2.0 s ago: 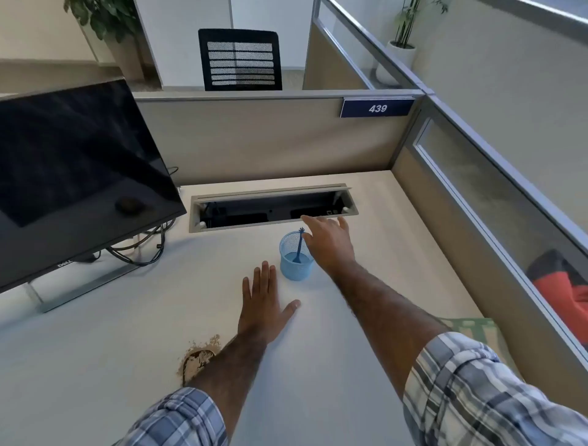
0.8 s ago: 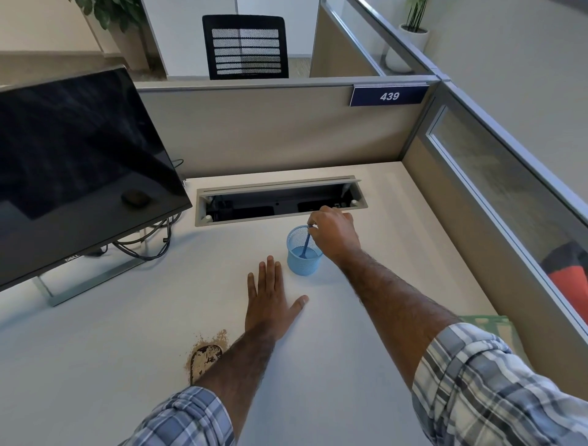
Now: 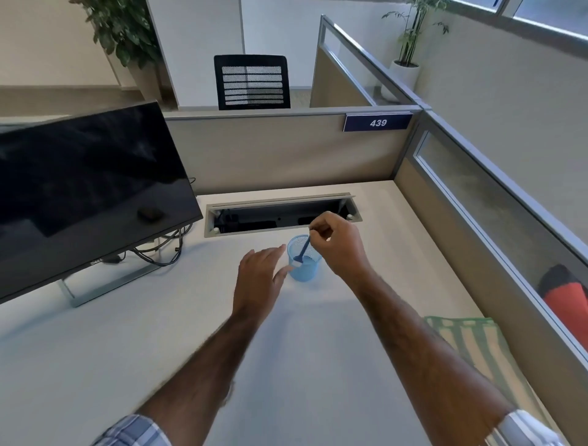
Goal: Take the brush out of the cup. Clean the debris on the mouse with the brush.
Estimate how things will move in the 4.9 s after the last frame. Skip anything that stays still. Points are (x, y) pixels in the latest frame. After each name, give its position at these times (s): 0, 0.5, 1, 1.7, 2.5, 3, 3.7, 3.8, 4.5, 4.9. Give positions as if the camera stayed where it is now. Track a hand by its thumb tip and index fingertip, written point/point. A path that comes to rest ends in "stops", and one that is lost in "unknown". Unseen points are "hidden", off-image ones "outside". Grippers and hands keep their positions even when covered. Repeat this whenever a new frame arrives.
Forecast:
small blue brush: (306, 246) (269, 281) (218, 327) (227, 379) (237, 352) (231, 348) (226, 343) (224, 347) (219, 341) (211, 342)
left hand: (288, 271)/(278, 248) (267, 305)/(253, 300) (224, 340)/(213, 336) (197, 443)/(168, 353) (219, 423)/(197, 342) (219, 417)/(197, 342) (217, 413)/(200, 343) stops
right hand: (314, 231)/(312, 229) (275, 266)/(273, 265) (222, 313)/(221, 312) (234, 370)/(228, 373) (240, 349)/(236, 349) (236, 345)/(232, 343) (231, 346)/(224, 343) (231, 348)/(224, 347) (219, 343)/(215, 341) (212, 346)/(208, 345)

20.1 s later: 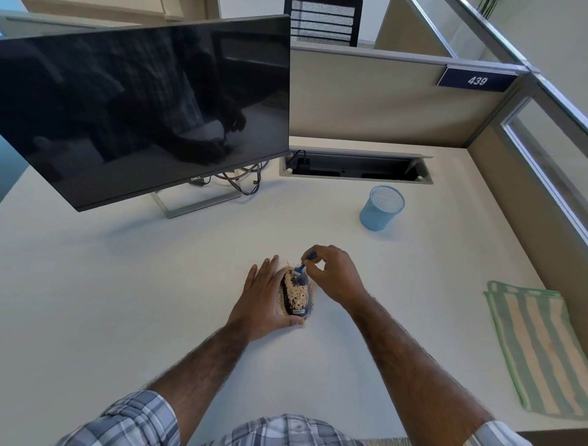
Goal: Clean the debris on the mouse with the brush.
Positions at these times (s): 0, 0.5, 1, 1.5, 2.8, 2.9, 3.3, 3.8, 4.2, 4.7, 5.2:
small blue brush: (306, 262) (298, 260) (296, 263) (294, 268) (304, 265) (309, 264) (315, 266) (314, 264) (309, 268) (301, 270) (302, 264)
right hand: (309, 262)/(304, 262) (301, 260)/(297, 259) (296, 266)/(291, 266) (295, 268)/(291, 269) (307, 265)/(303, 266) (309, 265)/(306, 265) (316, 267)/(312, 266) (316, 266)/(310, 265) (311, 265)/(305, 264) (305, 267)/(299, 265) (304, 263)/(301, 264)

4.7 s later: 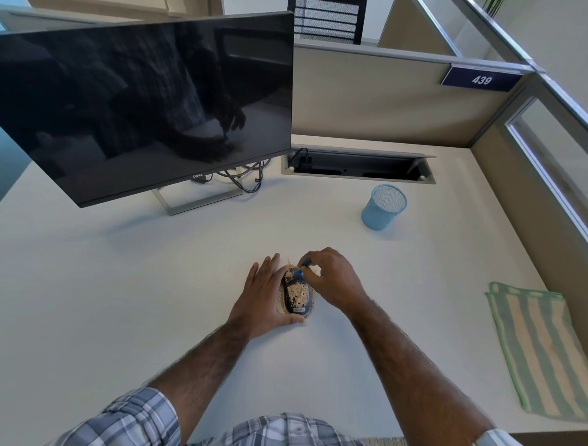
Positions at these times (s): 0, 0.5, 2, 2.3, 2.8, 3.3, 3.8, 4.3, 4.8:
small blue brush: (302, 269) (303, 262) (302, 258) (302, 254) (293, 260) (292, 262) (292, 262) (295, 261) (300, 252)
right hand: (306, 266)/(300, 264) (305, 262)/(302, 262) (306, 255)/(303, 258) (305, 256)/(300, 256) (298, 260)/(291, 259) (296, 261)/(290, 261) (296, 259)/(291, 260) (297, 260)/(292, 261) (303, 251)/(296, 252)

